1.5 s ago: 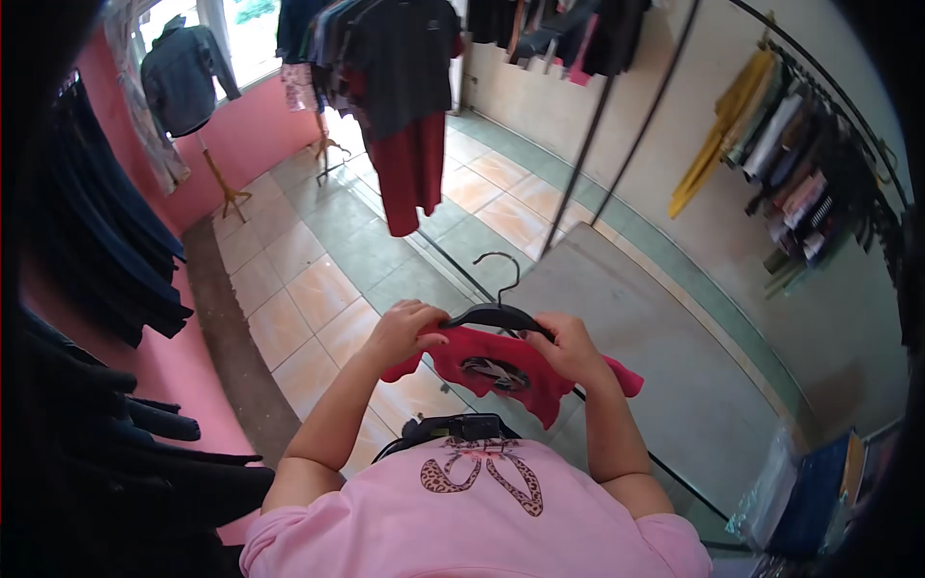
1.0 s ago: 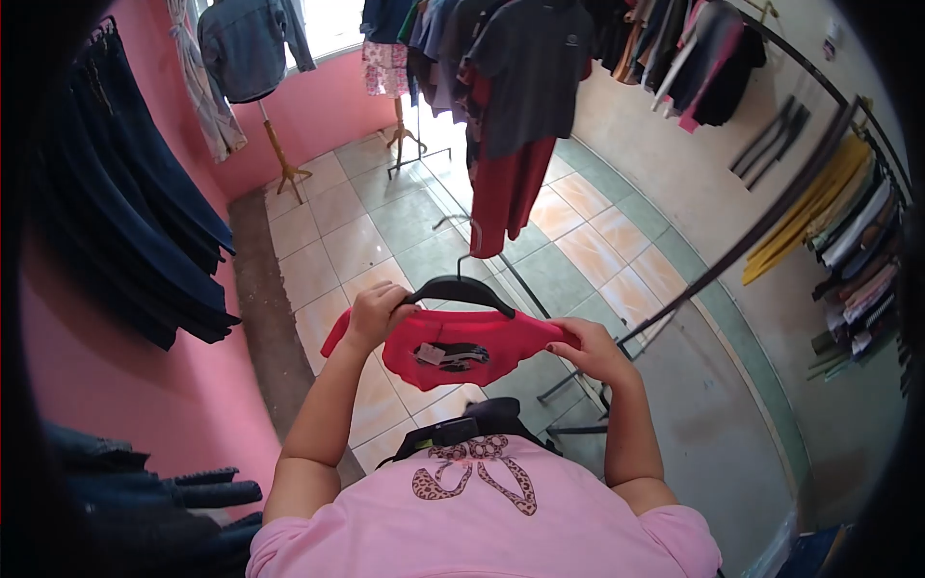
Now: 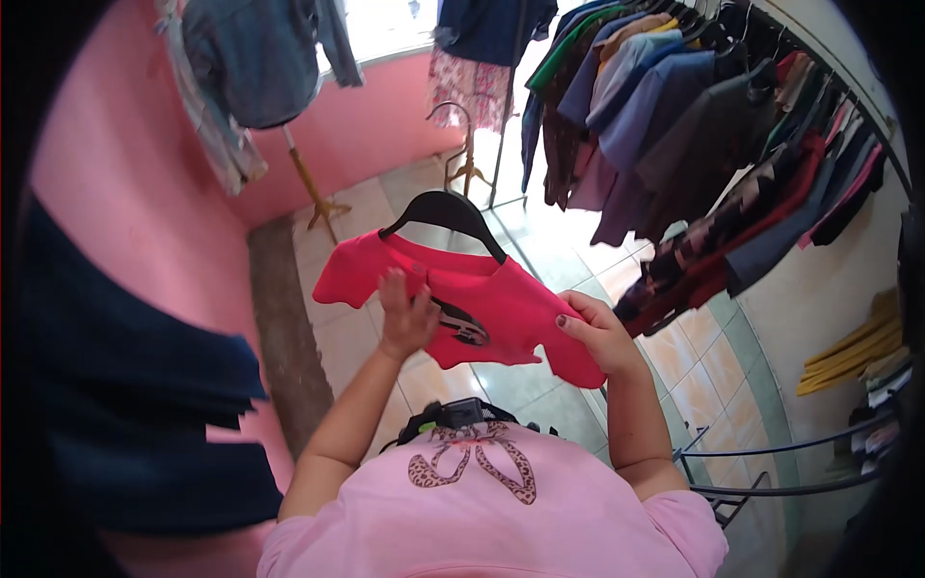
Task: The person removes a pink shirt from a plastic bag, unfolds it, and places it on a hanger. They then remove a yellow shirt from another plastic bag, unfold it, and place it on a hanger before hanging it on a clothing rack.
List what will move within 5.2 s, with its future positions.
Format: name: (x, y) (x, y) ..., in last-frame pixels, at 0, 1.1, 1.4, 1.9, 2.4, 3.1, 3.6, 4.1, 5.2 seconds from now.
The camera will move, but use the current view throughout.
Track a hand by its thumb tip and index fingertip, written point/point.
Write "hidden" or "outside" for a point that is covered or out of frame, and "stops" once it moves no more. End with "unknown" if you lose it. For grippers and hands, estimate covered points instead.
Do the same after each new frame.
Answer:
pink shirt on a black hanger: (460, 303) (595, 72) (575, 77) (530, 49) (537, 35) (537, 35) hidden hidden hidden
left hand: (440, 311)/(427, 284) (357, 224)/(357, 227) (364, 187)/(365, 189) (358, 185)/(359, 189) (373, 178)/(373, 182) (480, 261)/(484, 262) (524, 364)/(530, 360) (619, 493)/(620, 487) outside
right hand: (557, 323)/(543, 316) outside outside outside (466, 113)/(479, 100) (312, 451)/(315, 445) (370, 488)/(371, 484) (374, 548)/(377, 546) outside

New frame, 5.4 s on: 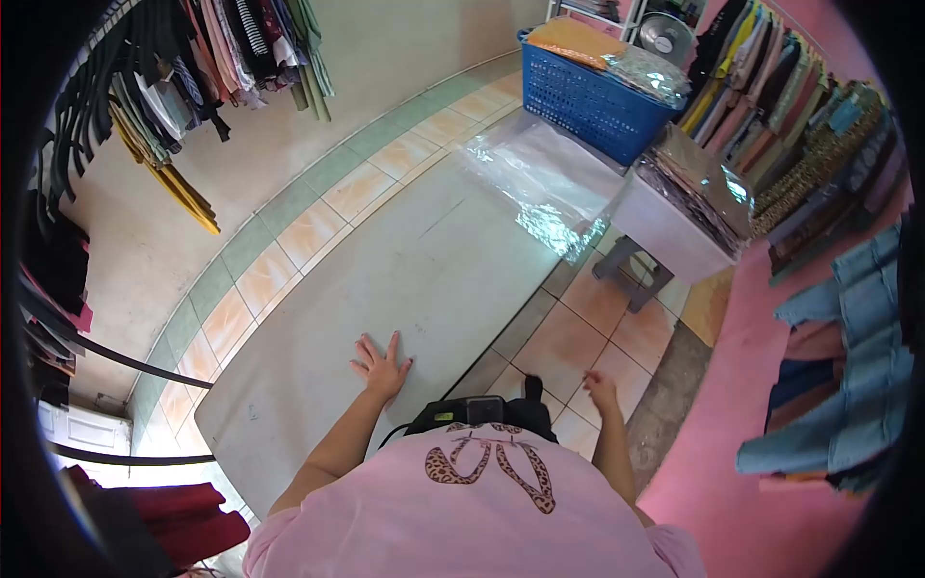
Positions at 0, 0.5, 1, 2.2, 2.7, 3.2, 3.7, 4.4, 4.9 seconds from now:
mustard yellow garment: (574, 42) (574, 42) (574, 35) (415, 296) (416, 296) (408, 290) (407, 283) (407, 281) (406, 291)
clear plastic bag: (574, 42) (574, 42) (574, 35) (411, 302) (412, 302) (409, 293) stops
left hand: (408, 364)/(394, 338) (408, 361)/(382, 351) (443, 372)/(415, 365) (393, 381)/(389, 378) (372, 367)/(366, 369) (401, 345)/(400, 353) (384, 357)/(370, 346) (415, 349)/(408, 345) (412, 340)/(400, 346)
right hand: (586, 376)/(584, 371) (589, 76)/(588, 63) (581, 36)/(585, 37) (478, 263)/(468, 241) (471, 246)/(471, 235) (415, 226)/(411, 209) (430, 283)/(416, 261) (459, 334)/(438, 321) (434, 216)/(433, 209)

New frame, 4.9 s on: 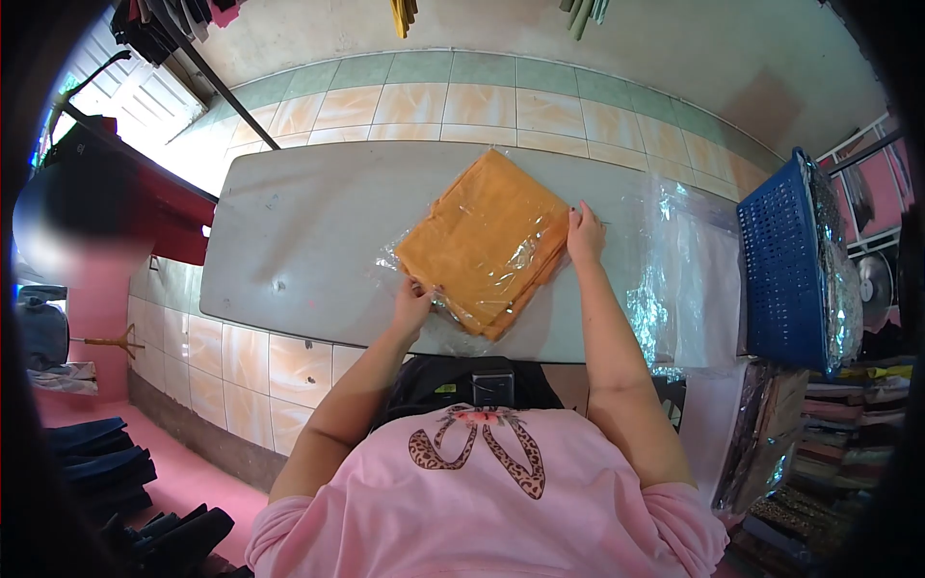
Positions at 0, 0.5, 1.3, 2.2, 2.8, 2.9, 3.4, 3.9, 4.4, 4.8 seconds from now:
mustard yellow garment: (484, 241) (411, 277) (332, 262) stops
clear plastic bag: (483, 249) (514, 247) (505, 263) (477, 233) (482, 234) (482, 234) (570, 232) (695, 299) (705, 292) (693, 274)
left hand: (440, 286)/(428, 279) (329, 282)/(321, 271) (280, 264)/(267, 257) (449, 288)/(462, 258) (457, 317)/(462, 281) (458, 322)/(463, 288) (471, 320)/(477, 294) (465, 317)/(469, 291) (461, 317)/(466, 291) (414, 291)/(393, 265)
right hand: (573, 211)/(579, 203) (580, 244)/(586, 246) (602, 246)/(604, 245) (546, 287)/(557, 259) (548, 275)/(562, 249) (560, 255)/(576, 239) (639, 238)/(641, 227) (738, 325)/(738, 315) (682, 297)/(695, 274) (705, 274)/(718, 259)

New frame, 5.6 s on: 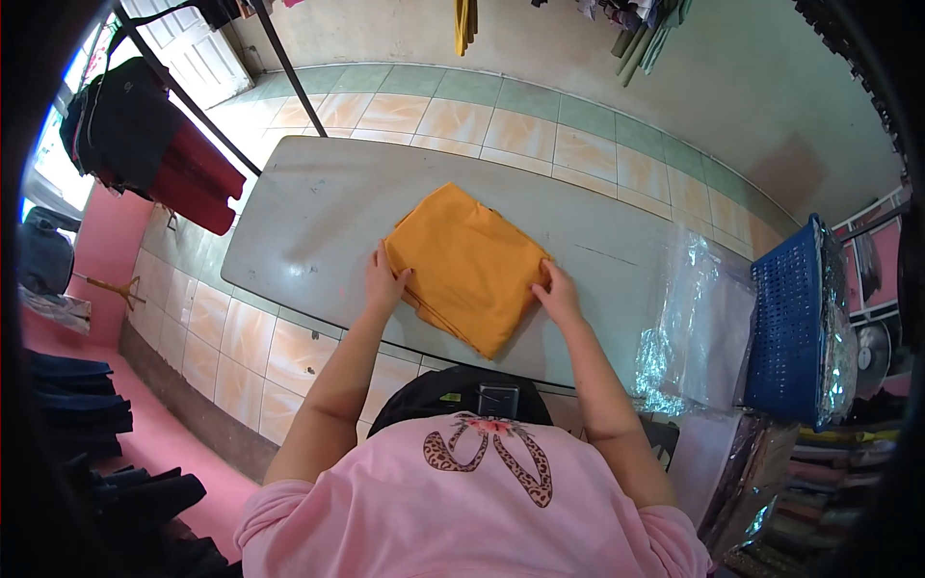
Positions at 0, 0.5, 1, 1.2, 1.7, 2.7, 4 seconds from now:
mustard yellow garment: (467, 267) (482, 286) (480, 292) (472, 288) (484, 338) (564, 458) (528, 327)
left hand: (401, 261)/(392, 248) (473, 309)/(485, 295) (446, 308)/(448, 284) (457, 320)/(464, 306) (441, 396)/(446, 384) (526, 474)/(516, 461) (315, 154)/(297, 142)
right hand: (537, 282)/(546, 262) (612, 275)/(608, 271) (551, 332)/(554, 324) (524, 277)/(513, 259) (525, 390)/(525, 381) (618, 468)/(626, 458) (751, 249)/(753, 245)

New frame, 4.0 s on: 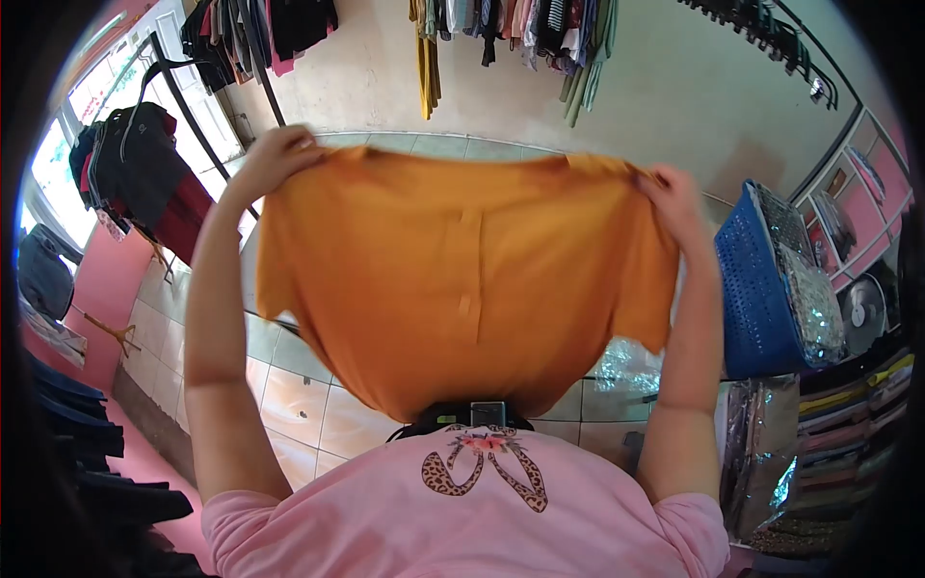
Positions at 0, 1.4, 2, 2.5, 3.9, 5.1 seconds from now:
mustard yellow garment: (465, 275) (464, 319) (476, 320) (420, 235) (412, 273) (402, 291)
left hand: (317, 154)/(305, 149) (402, 264)/(390, 239) (374, 247)/(388, 232) (235, 201)/(223, 183) (269, 209)/(261, 197) (278, 284)/(273, 271)
right hand: (639, 184)/(642, 183) (547, 315)/(565, 300) (523, 379)/(531, 374) (449, 103)/(458, 90) (503, 201)/(527, 190) outside

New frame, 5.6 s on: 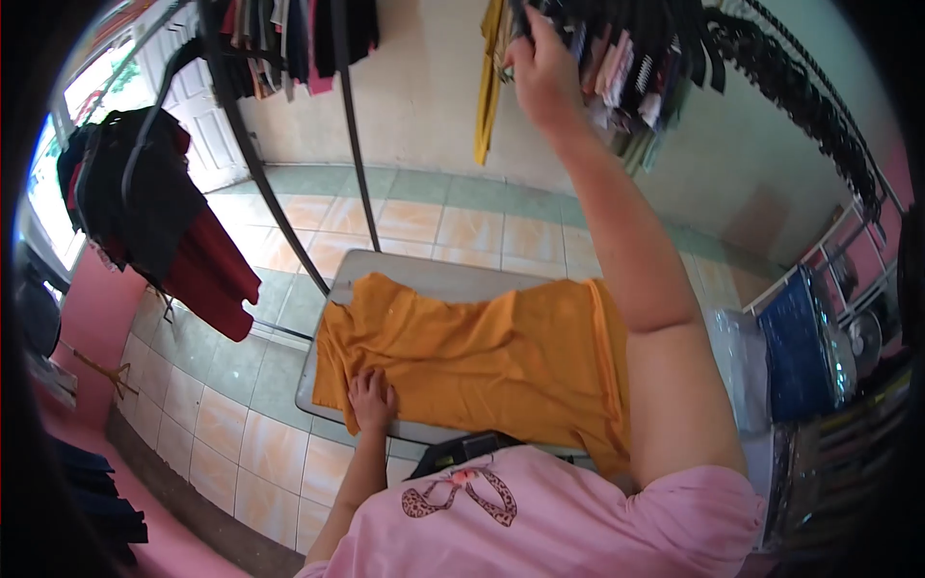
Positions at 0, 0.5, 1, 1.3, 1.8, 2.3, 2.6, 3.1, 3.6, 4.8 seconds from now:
mustard yellow garment: (477, 361) (477, 361) (496, 368) (479, 363) (462, 366) (468, 367) (467, 367) (484, 381) (482, 377) (502, 384)
black plastic hanger: (520, 26) (636, 269) (706, 353) (712, 363) (661, 352) (601, 355) (585, 360) (691, 355) (635, 352) (619, 313)
left hand: (391, 389)/(381, 373) (475, 414)/(487, 392) (573, 390)/(581, 370) (561, 415)/(566, 397) (591, 404)/(586, 401) (595, 398)/(596, 399) (581, 400)/(574, 403) (526, 374)/(529, 371) (511, 369)/(496, 358) (556, 385)/(546, 381)
right hand: (510, 45)/(519, 16) (649, 325)/(643, 331) (707, 392)/(702, 404) (711, 400)/(707, 411) (670, 388)/(670, 392) (611, 400)/(616, 395) (609, 398)/(611, 394) (697, 392)/(699, 388) (642, 391)/(649, 381) (626, 357)/(630, 354)

